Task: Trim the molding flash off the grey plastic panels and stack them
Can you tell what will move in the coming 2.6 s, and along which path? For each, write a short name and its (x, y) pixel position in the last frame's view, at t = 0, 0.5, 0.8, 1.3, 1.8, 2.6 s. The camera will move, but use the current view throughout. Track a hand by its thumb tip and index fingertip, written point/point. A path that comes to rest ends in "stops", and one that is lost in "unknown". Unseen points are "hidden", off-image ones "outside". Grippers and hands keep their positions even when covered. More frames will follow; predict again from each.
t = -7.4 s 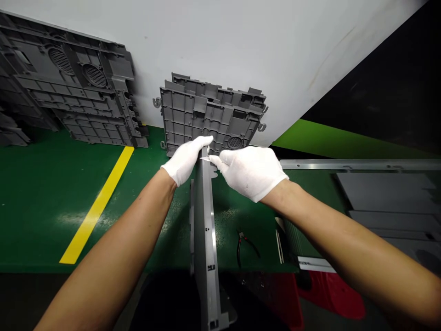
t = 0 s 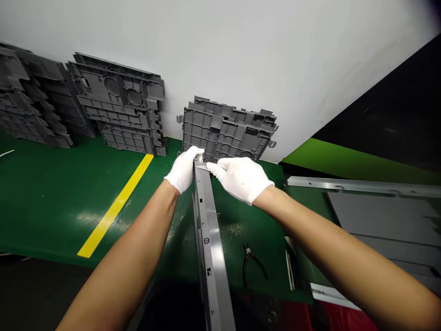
right hand: (208, 164)/(221, 179) (203, 169)/(220, 176) (203, 169)/(222, 175) (205, 170)/(223, 176) (207, 174)/(226, 179) (209, 176)/(227, 182)

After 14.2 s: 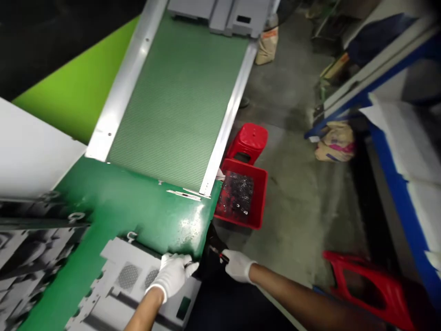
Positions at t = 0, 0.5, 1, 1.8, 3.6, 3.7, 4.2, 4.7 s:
red and black side cutters: (220, 256) (217, 279) (208, 271) (208, 269) (220, 253) (214, 251) (146, 250) (145, 250)
grey plastic panel: (134, 303) outside (131, 330) outside (143, 305) (146, 312) outside hidden
left hand: (198, 262)/(190, 270) (197, 260)/(191, 269) (197, 254)/(190, 267) (196, 260)/(194, 264) (138, 230)/(134, 243) (143, 231)/(137, 243) (138, 236)/(139, 240) unknown
right hand: (228, 268)/(222, 265) (222, 291)/(221, 289) (216, 279)/(213, 274) (216, 275)/(216, 269) (223, 260)/(225, 263) (214, 258)/(218, 262) (135, 260)/(155, 256) (136, 260)/(155, 256)

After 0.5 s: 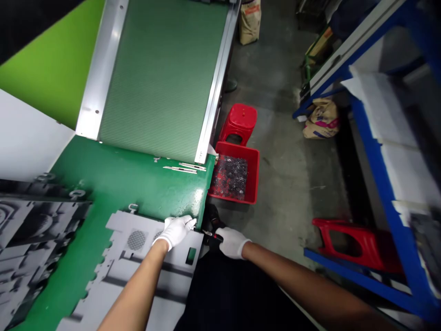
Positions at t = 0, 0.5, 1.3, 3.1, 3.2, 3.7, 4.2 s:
red and black side cutters: (215, 236) (207, 231) (207, 230) (217, 216) (211, 215) (148, 219) (147, 219)
grey plastic panel: (138, 279) (142, 273) (143, 277) (150, 259) (154, 263) (147, 281) hidden
left hand: (196, 220)/(191, 229) (195, 216)/(190, 227) (195, 221)/(193, 225) (137, 201)/(136, 213) (143, 202)/(138, 214) (138, 207)/(140, 212) unknown
right hand: (220, 243)/(219, 242) (214, 234)/(212, 232) (214, 232)/(213, 228) (219, 219)/(221, 223) (211, 219)/(215, 222) (138, 225)/(157, 223) (139, 226)/(156, 224)

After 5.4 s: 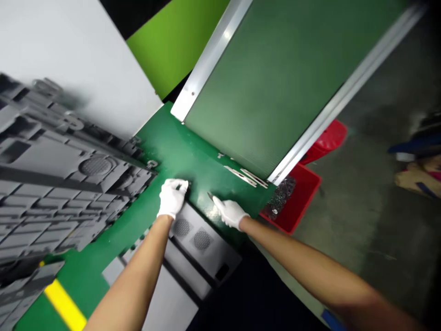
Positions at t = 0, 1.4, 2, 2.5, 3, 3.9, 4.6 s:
red and black side cutters: (214, 200) (246, 232) (233, 239) (229, 237) (228, 239) (232, 236) (182, 213)
grey plastic panel: (176, 271) (169, 278) (177, 281) (180, 281) (177, 284) (173, 275) (171, 273)
left hand: (193, 182)/(193, 187) (137, 282)/(135, 292) (233, 229)/(222, 236) (233, 231)/(222, 235) (232, 229)/(222, 233) (186, 202)/(177, 208) (182, 200)/(179, 206)
right hand: (215, 198)/(220, 216) (246, 232)/(255, 244) (233, 244)/(240, 242) (230, 245)/(239, 242) (227, 244)/(237, 243) (232, 235)/(238, 245) (178, 216)/(192, 221)

